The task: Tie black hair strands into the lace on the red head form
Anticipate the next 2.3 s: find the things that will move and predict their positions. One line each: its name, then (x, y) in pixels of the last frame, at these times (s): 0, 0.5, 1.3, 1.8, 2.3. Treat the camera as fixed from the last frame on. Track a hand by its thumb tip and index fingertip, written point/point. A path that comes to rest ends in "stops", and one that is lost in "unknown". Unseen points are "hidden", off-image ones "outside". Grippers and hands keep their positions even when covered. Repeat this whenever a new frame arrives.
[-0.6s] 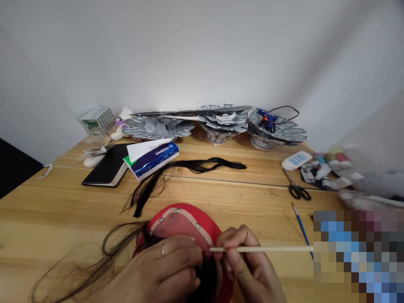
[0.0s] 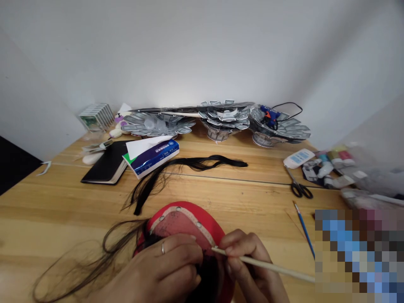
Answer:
long wooden ventilating hook: (271, 267) (270, 244) (275, 255) (270, 240) (265, 233)
thin wispy bunch of black hair: (110, 252) (107, 261) (104, 266) (102, 270) (99, 270)
left hand: (192, 262)/(199, 291) (188, 259)/(205, 278) (186, 250)/(195, 274) (187, 252)/(198, 275) (189, 254)/(189, 280)
right hand: (231, 253)/(225, 258) (229, 241)/(225, 250) (228, 249)/(221, 255) (227, 240)/(221, 252) (227, 234)/(227, 254)

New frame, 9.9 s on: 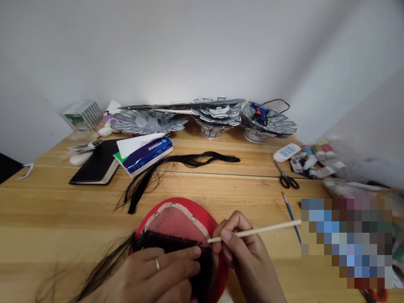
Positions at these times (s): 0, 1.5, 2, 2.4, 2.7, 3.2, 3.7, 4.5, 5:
long wooden ventilating hook: (259, 231) (263, 226) (258, 222) (254, 222) (256, 229) (262, 239) (257, 230) stops
thin wispy bunch of black hair: (107, 264) hidden (109, 265) (110, 258) (109, 258) (113, 254) (109, 256) (101, 262) (94, 269)
right hand: (220, 224)/(223, 243) (223, 220)/(222, 232) (223, 219)/(220, 234) (226, 222)/(221, 237) (226, 227)/(221, 240) (230, 237)/(224, 245) (226, 229)/(221, 243) (224, 228)/(218, 239) (224, 229)/(218, 240)

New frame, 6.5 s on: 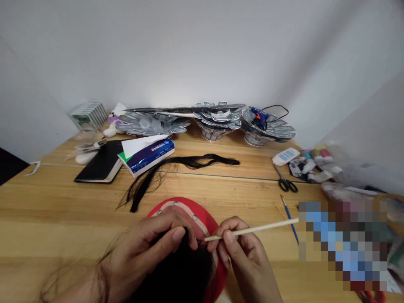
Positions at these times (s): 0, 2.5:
thin wispy bunch of black hair: (106, 257) (52, 253)
left hand: (188, 226)/(195, 250) (184, 230)/(197, 227)
right hand: (223, 226)/(216, 238) (298, 218)/(284, 224)

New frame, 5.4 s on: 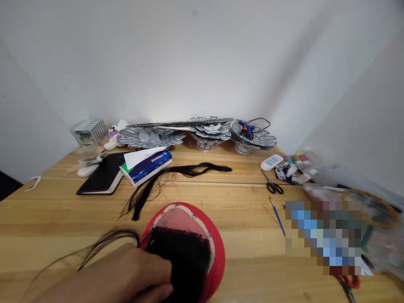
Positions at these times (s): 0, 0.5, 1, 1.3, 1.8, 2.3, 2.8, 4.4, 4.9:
long wooden ventilating hook: hidden (195, 261) (241, 255) (272, 248) (241, 255) (241, 260) (240, 264) stops
thin wispy bunch of black hair: hidden (140, 223) (112, 236) (119, 229) (129, 219) (131, 218) (133, 216) hidden (131, 219)

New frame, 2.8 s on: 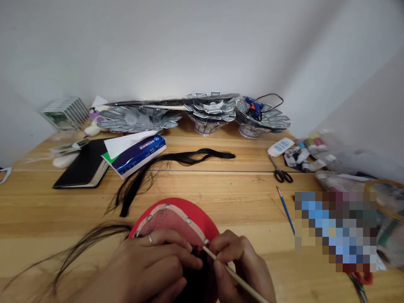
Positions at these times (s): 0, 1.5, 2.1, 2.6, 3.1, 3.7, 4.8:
long wooden ventilating hook: (246, 285) (246, 289) (249, 287) (262, 276) (271, 259) (268, 251) (274, 250)
thin wispy bunch of black hair: (93, 235) hidden (94, 236) (92, 237) (91, 237) (81, 247) (84, 251)
right hand: (214, 256)/(218, 264) (209, 256)/(216, 265) (213, 255)/(216, 264) (220, 248)/(221, 258) (220, 247)/(222, 253) (218, 242)/(221, 250) (214, 240)/(220, 248)

